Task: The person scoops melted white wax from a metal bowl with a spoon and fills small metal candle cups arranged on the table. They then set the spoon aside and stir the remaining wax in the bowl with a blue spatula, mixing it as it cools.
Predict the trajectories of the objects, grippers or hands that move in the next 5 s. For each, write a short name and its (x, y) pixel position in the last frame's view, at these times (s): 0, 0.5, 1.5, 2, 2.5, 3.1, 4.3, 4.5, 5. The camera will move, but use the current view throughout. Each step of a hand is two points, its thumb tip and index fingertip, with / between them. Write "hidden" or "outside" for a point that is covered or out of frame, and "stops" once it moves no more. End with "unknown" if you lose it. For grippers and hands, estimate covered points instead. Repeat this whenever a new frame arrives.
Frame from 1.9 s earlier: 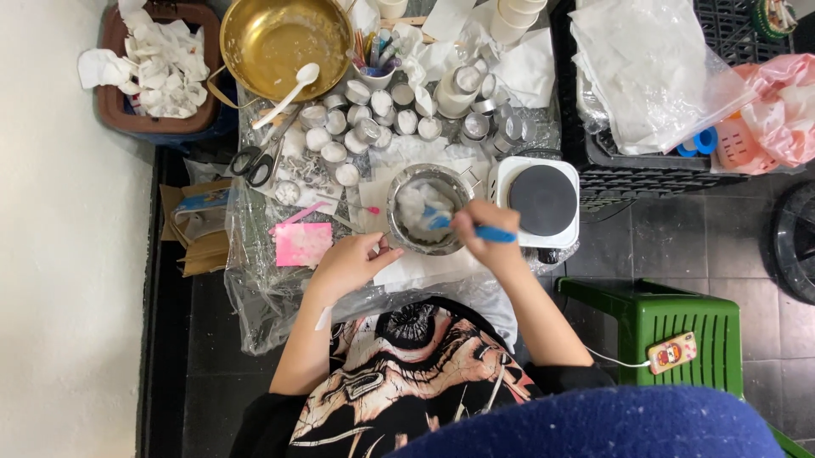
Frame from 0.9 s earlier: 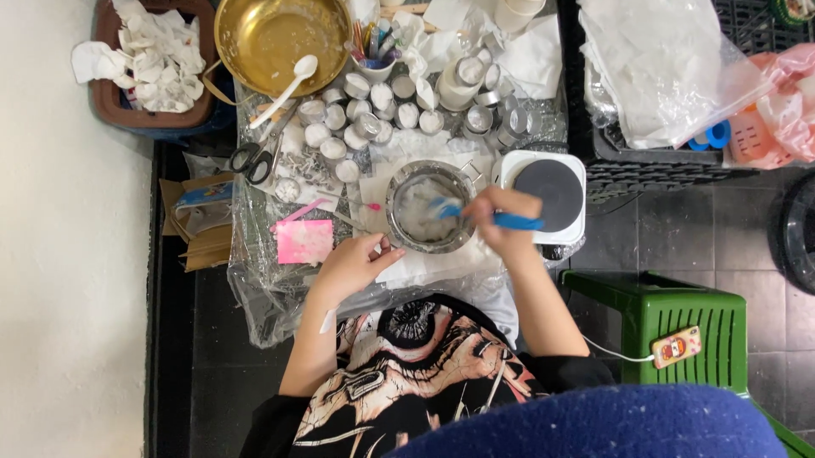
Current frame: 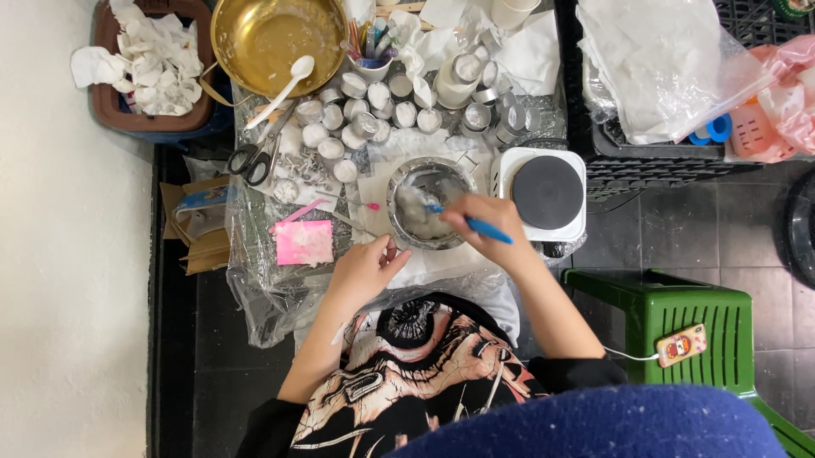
small steel melting pot: (432, 202) (430, 203) (437, 202) (431, 202) (428, 208) (427, 219) (432, 234) (428, 229) (415, 227)
blue spatula: (469, 221) (478, 213) (497, 223) (484, 246) (465, 226) (445, 248) (439, 201) (442, 186) (424, 222)
left hand: (409, 255)/(388, 259) (405, 255)/(385, 255) (408, 250)/(381, 261) (417, 264)/(397, 268) (403, 265)/(378, 269) (391, 266)/(362, 266) (389, 252)/(359, 241) (388, 259)/(354, 249) (371, 255)/(352, 239)
right hand: (445, 217)/(452, 217) (458, 224)/(469, 218) (486, 194)/(487, 234) (499, 217)/(483, 244) (451, 230)/(450, 225) (430, 262)/(435, 257) (426, 174)/(426, 198) (438, 147)/(434, 177) (406, 236)/(423, 228)

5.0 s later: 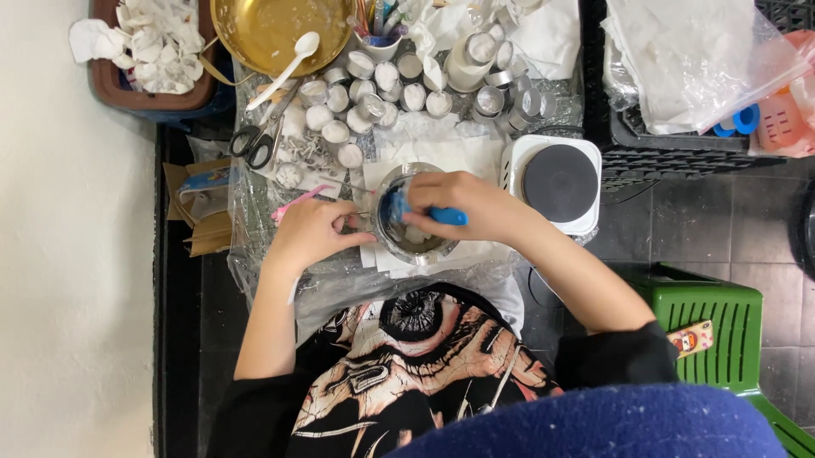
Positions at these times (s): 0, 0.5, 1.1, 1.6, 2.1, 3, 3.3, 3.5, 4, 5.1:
small steel melting pot: (418, 214) (416, 212) (406, 217) (395, 194) (394, 186) (399, 190) (406, 194) (408, 193) (402, 191) (410, 196)
blue spatula: (427, 210) (439, 175) (482, 219) (461, 234) (453, 226) (450, 233) (458, 216) (476, 220) (460, 230) (462, 224)
left hand: (371, 242)/(353, 225) (364, 242)/(332, 225) (362, 247)/(330, 242) (366, 239)/(339, 247) (371, 239)/(346, 246) (375, 240)/(345, 248) (377, 243)/(346, 249) (379, 243)/(350, 251) (377, 243)/(347, 252) (385, 247)/(355, 253)
right hand: (408, 223)/(425, 215) (429, 172)/(449, 169) (478, 194)/(473, 213) (470, 216)/(452, 235) (474, 215)/(458, 229) (455, 272)/(452, 259) (456, 235)/(463, 235) (488, 202)/(471, 225) (488, 215)/(470, 233) (487, 210)/(465, 228)

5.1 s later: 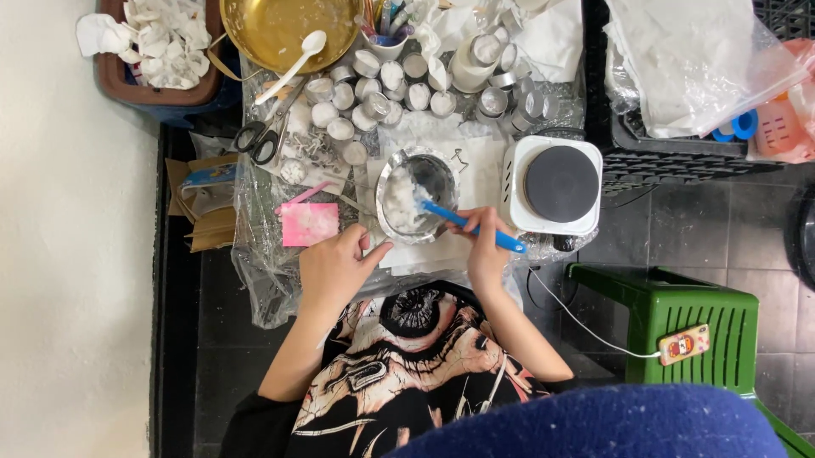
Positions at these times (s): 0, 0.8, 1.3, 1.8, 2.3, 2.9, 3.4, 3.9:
blue spatula: (467, 224) (482, 224) (464, 237) (476, 236) (466, 245) (463, 213) (442, 257) (470, 207)
left hand: (390, 245)/(360, 250) (383, 247)/(352, 254) (382, 249)/(354, 253) (391, 246)/(361, 253) (402, 248)/(376, 255) (397, 245)/(367, 253) (400, 249)/(373, 257) (404, 254)/(373, 259)
right hand: (492, 211)/(470, 229) (524, 219)/(499, 237) (465, 266)/(467, 258) (483, 218)/(474, 240) (466, 227)/(454, 250) (509, 198)/(478, 219) (444, 284)/(432, 271) (525, 196)/(479, 223)

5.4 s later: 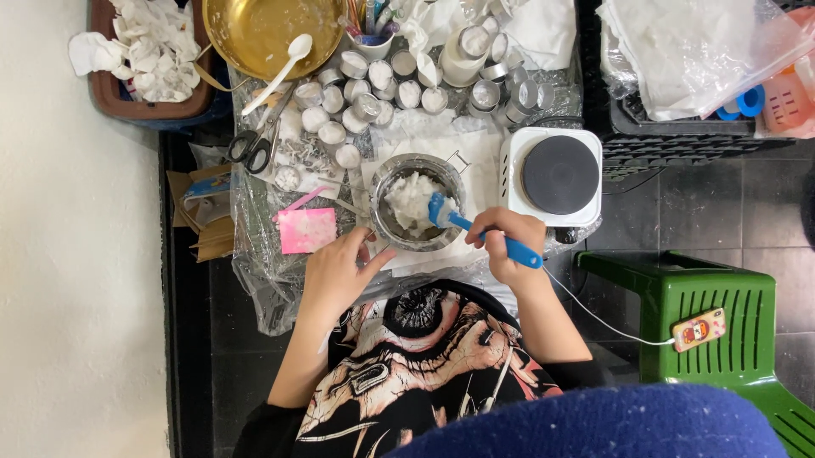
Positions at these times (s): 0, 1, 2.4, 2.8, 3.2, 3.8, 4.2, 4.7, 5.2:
small steel melting pot: (418, 201) (411, 195) (396, 179) (399, 180) (412, 185) (406, 179) (405, 178) (407, 181) (419, 188)
blue spatula: (485, 233) (460, 229) (474, 212) (455, 198) (463, 181) (431, 221) (454, 215) (444, 206) (453, 199)
left hand: (393, 254)/(367, 243) (393, 249)/(373, 256) (392, 237)/(373, 243) (392, 237)/(371, 244) (390, 238)/(368, 242) (400, 238)/(384, 242) stops
right hand: (489, 225)/(476, 232) (486, 225)/(486, 225) (481, 229)/(492, 218) (478, 220)/(479, 205) (485, 198)/(482, 183) (444, 235)/(441, 227) (468, 235)/(466, 222) (470, 229)/(468, 215) (471, 216)/(466, 205)

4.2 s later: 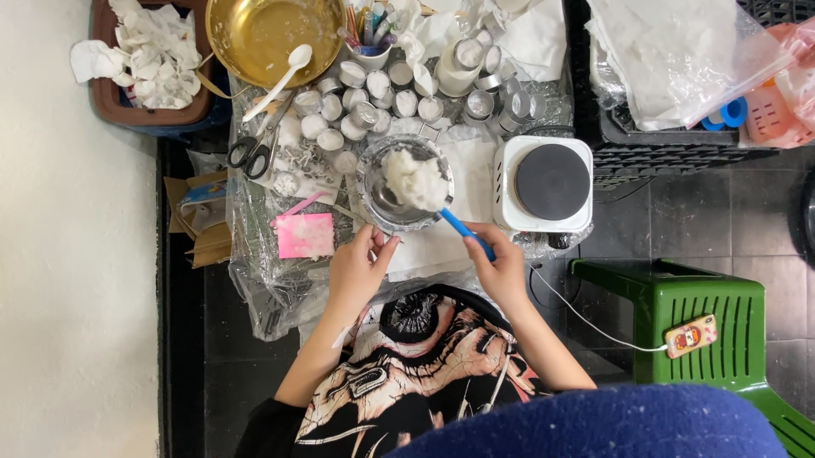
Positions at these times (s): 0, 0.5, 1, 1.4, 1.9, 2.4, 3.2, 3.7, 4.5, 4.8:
small steel melting pot: (405, 183) (406, 186) (418, 193) (424, 198) (423, 193) (418, 193) (421, 192) (424, 195) (429, 196) (435, 197)
blue spatula: (452, 220) (443, 211) (451, 203) (473, 190) (449, 241) (470, 228) (460, 213) (478, 184) (467, 208) (461, 243)
left hand: (398, 240)/(378, 246) (398, 243)/(378, 248) (399, 245)/(377, 246) (400, 248)/(378, 252) (410, 250)/(391, 253) (406, 246)/(383, 255) (408, 245)/(384, 254) (404, 246)/(380, 253) (410, 249)/(390, 254) (424, 253)/(407, 259)
right hand: (466, 240)/(464, 227) (468, 233)/(466, 220) (469, 221)/(464, 209) (518, 211)/(496, 192) (462, 255)/(464, 249) (485, 249)/(485, 238) (495, 236)/(489, 222) (526, 202)/(508, 186) (503, 238)/(492, 214) (474, 260)/(469, 243)

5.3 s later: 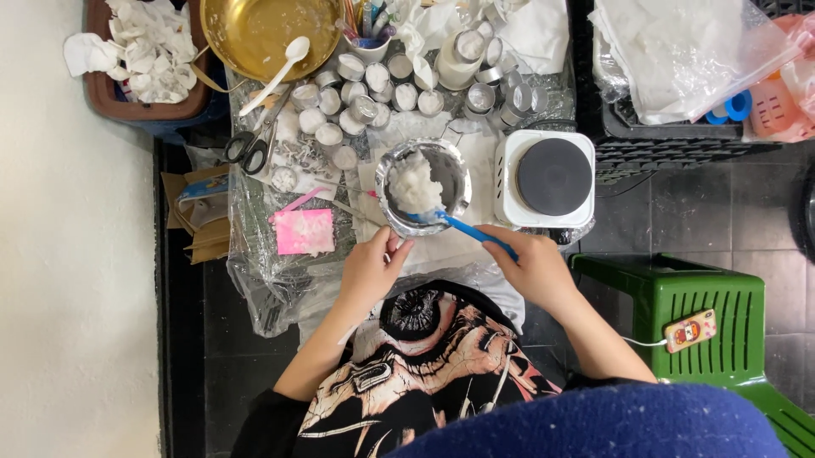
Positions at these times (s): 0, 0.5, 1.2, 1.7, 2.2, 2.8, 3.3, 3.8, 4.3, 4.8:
small steel melting pot: (423, 186) (424, 186) (432, 189) (432, 188) (438, 191) (439, 189) stops
blue spatula: (463, 229) (468, 227) (457, 221) (460, 201) (471, 209) (470, 214) (470, 213) (467, 186) (484, 185) (464, 200)
left hand: (412, 244)/(391, 251) (412, 245)/(390, 250) (413, 245)/(391, 251) (415, 244)/(394, 248) (417, 245)/(395, 249) (419, 246)/(399, 249) (429, 244)/(408, 246) (424, 247)/(406, 249) (416, 240)/(397, 237) (409, 237)/(387, 234)
right hand: (486, 245)/(479, 227) (498, 251)/(492, 230) (496, 245)/(482, 223) (506, 230)/(486, 210) (513, 233)/(494, 208) (505, 242)/(496, 222) (486, 222)/(476, 211) (496, 198)/(488, 186) (542, 219)/(505, 188) (523, 213)/(484, 193)

